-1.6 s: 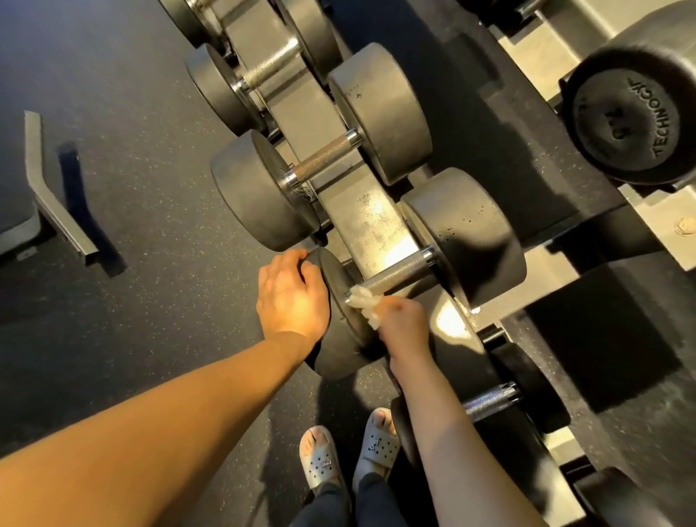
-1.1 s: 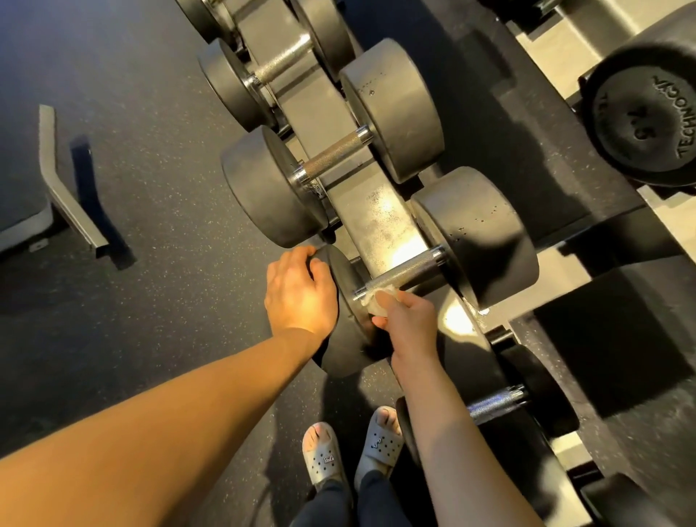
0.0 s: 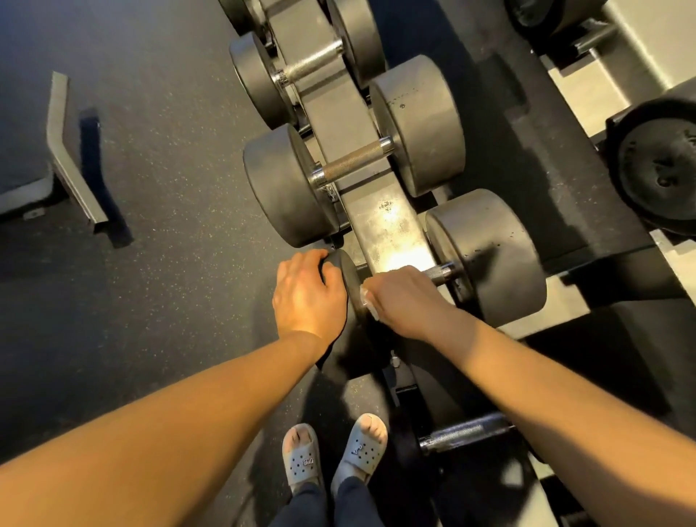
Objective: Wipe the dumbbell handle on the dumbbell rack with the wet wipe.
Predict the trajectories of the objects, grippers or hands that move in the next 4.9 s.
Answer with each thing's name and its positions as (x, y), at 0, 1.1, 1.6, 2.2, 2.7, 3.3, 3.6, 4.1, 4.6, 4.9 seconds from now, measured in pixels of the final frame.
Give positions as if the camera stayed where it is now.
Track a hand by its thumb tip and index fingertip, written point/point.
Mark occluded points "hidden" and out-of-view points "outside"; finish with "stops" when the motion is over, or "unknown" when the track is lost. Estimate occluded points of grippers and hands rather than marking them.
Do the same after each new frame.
white wet wipe: (370, 305) (377, 307) (408, 291) (426, 276) (419, 284) (417, 272) (413, 284) (411, 272) (422, 275) (423, 281)
left hand: (323, 260)/(324, 250) (327, 261)/(329, 251) (412, 266)/(414, 272) (427, 262)/(434, 278) (424, 272)/(421, 270) (437, 265)/(434, 267) (433, 267)/(436, 262) (429, 271)/(426, 274) (448, 258)/(446, 279) (428, 270)/(427, 274)
right hand: (373, 295)/(373, 298) (384, 301)/(377, 308) (425, 285)/(404, 284) (500, 216)/(506, 198) stops

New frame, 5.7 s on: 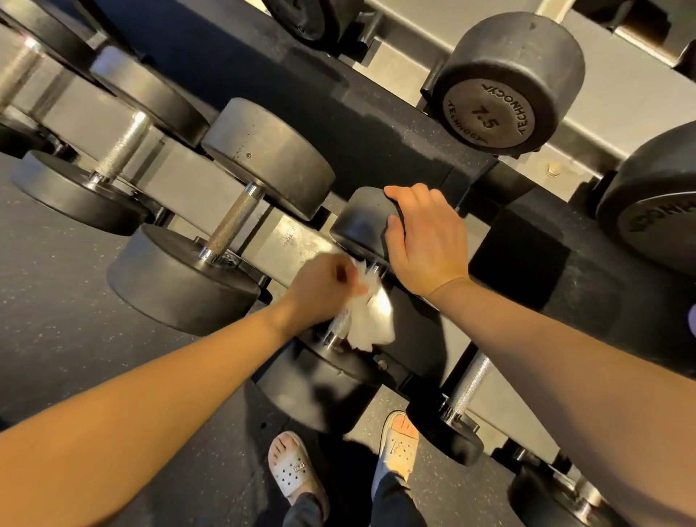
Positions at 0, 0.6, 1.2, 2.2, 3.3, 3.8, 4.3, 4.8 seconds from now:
white wet wipe: (364, 310) (363, 318) (357, 274) (344, 337) (372, 304) (375, 293) (376, 287) (344, 337)
left hand: (362, 281)/(352, 289) (344, 281)/(339, 279) (353, 266)/(349, 268) (339, 329)/(334, 319) (316, 314)/(313, 338) (313, 323)/(314, 340) (311, 323)/(310, 341) (307, 320)/(311, 330)
right hand: (394, 213)/(391, 191) (393, 215)/(390, 192) (394, 215)/(391, 192) (394, 212)/(392, 188) (364, 315)/(356, 308) (377, 288)/(373, 294) (370, 291)/(361, 282) (348, 340)/(351, 345)

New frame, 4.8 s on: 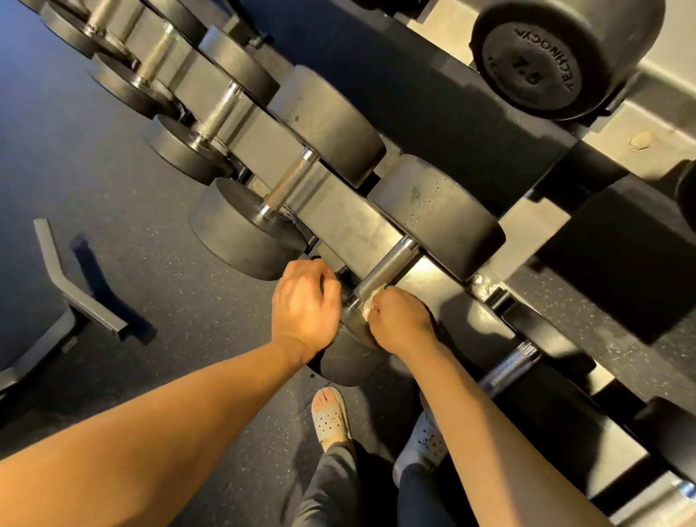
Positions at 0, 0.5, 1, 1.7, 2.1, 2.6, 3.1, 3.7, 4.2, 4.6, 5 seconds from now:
white wet wipe: (371, 303) (363, 289) (336, 251) (286, 203) (264, 214) (263, 212) (264, 212) (277, 200) (303, 195) (285, 213) (272, 212)
left hand: (328, 276)/(333, 287) (323, 277)/(330, 275) (310, 268)/(317, 267) (190, 186)/(195, 188) (196, 186)/(219, 196) (203, 194)/(208, 186) (204, 194)/(205, 186) (204, 194)/(209, 187) stops
right hand: (373, 307)/(376, 313) (353, 296)/(359, 302) (336, 259)/(352, 278) (292, 204)/(288, 207) (263, 216)/(260, 211) (265, 217)/(262, 216) (265, 208)/(260, 202) (289, 182)/(285, 171) (315, 190)/(308, 185) (288, 217)/(280, 211) (276, 219)/(272, 215)

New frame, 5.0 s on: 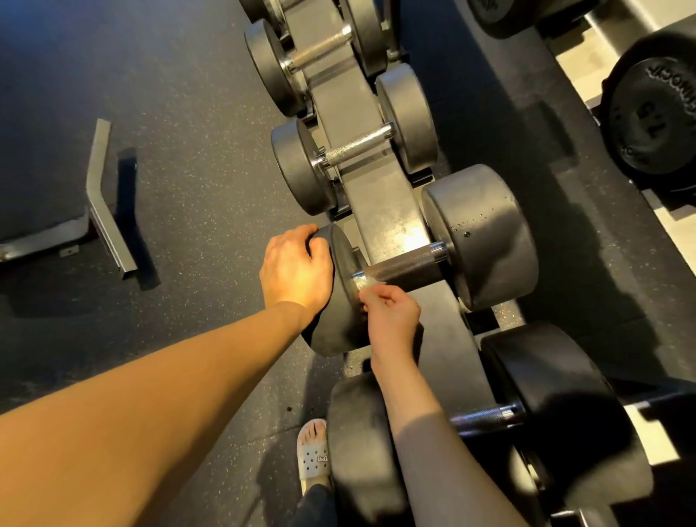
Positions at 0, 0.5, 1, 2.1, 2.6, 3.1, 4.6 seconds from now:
white wet wipe: (367, 285) (373, 279) (395, 276) (361, 282) (370, 272) (378, 263) (435, 239)
left hand: (312, 237)/(316, 225) (312, 237)/(316, 225) (312, 236)/(318, 225) (313, 238)/(317, 227) (315, 239)/(316, 229) (317, 240)/(319, 233) (426, 237)/(425, 249)
right hand: (366, 293)/(365, 289) (376, 280)/(376, 286) (397, 277)/(396, 280) (365, 283)/(366, 305) (394, 262)/(393, 253) (384, 258)/(392, 257) (527, 188)/(505, 191)

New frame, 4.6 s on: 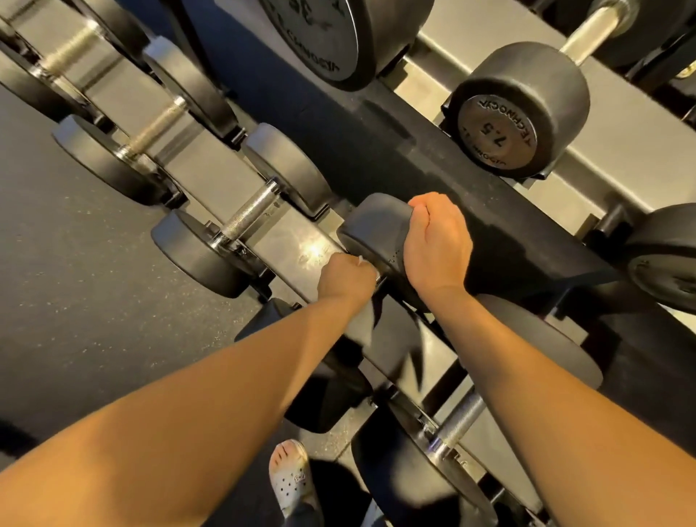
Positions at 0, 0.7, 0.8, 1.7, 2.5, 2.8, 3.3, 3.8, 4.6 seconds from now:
white wet wipe: (370, 269) (384, 279) (378, 276) (363, 274) (376, 298) (357, 313) (337, 320) (333, 320) (327, 321)
left hand: (360, 271)/(367, 283) (372, 303)/(377, 299) (370, 292)/(372, 288) (363, 270)/(357, 295) (363, 295)/(359, 281) (350, 306)/(342, 299) (334, 324)/(323, 311) (327, 314)/(320, 311) (325, 319)/(309, 311)
right hand: (428, 206)/(410, 211) (425, 207)/(415, 204) (425, 207)/(415, 204) (421, 209)/(412, 209) (418, 210)/(411, 210) stops

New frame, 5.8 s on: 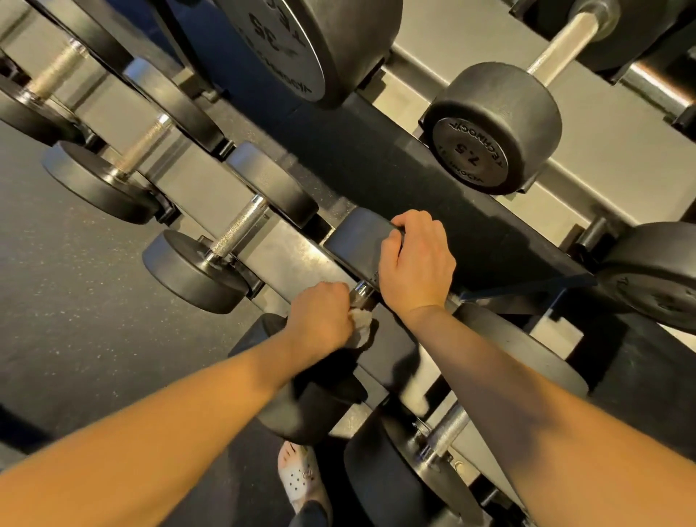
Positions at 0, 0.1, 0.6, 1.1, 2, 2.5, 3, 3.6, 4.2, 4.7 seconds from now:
white wet wipe: (360, 328) (342, 341) (343, 340) (336, 331) (327, 360) (332, 349) (334, 332) (324, 344) (245, 277) (235, 271)
left hand: (345, 317)/(341, 306) (335, 325)/(328, 311) (333, 334)/(324, 317) (321, 337)/(318, 332) (294, 342)/(296, 339) (293, 344)/(296, 341) (293, 344)/(296, 346) (299, 347)/(300, 341) (146, 239)/(170, 258) (145, 245)/(159, 234)
right hand: (397, 232)/(395, 229) (395, 231)/(394, 229) (396, 230)/(393, 231) (387, 281)/(399, 250) (332, 361)/(325, 368) (337, 350)/(332, 355) (341, 321)/(338, 341) (338, 336)/(338, 353) (246, 273)/(245, 271) (239, 271)/(224, 265)

